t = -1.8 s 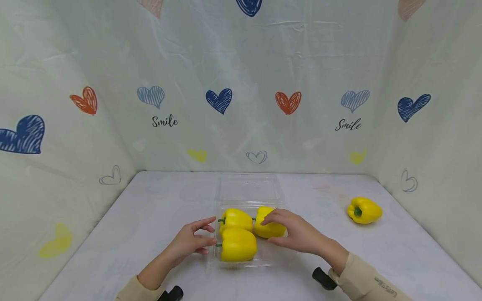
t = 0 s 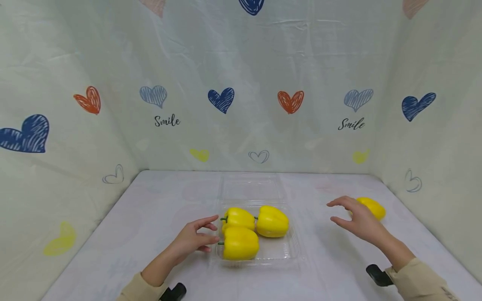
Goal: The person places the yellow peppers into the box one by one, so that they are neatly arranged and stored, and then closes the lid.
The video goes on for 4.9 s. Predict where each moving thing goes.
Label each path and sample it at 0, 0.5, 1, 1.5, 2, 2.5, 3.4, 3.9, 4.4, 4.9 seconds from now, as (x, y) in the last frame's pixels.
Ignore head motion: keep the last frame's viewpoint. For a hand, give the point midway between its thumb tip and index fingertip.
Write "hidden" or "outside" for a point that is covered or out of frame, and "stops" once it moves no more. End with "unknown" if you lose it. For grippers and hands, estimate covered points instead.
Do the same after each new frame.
yellow bell pepper: (370, 209) (370, 209) (367, 212) (367, 210) (361, 213) (348, 219) (328, 220) (318, 221) (302, 225) (287, 231)
right hand: (330, 215) (348, 214) (361, 213) (369, 215) (358, 216) (344, 222) (325, 225) (313, 227) (297, 230) (282, 237)

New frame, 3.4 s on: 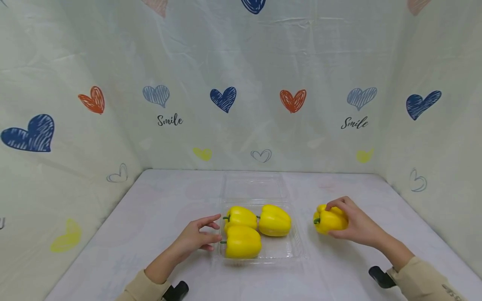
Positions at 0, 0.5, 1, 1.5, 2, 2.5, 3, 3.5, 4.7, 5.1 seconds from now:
yellow bell pepper: (331, 219) (320, 221) (305, 224) (289, 230) (281, 240) stops
clear plastic box with hinged lid: (257, 220) (257, 220) (257, 220) (257, 220) (257, 220) (257, 220) (257, 220) (257, 220) (258, 209) (259, 215)
right hand: (328, 225) (316, 227) (299, 230) (284, 236) (274, 245) (277, 246) (287, 220) (290, 206) (290, 194) (295, 201)

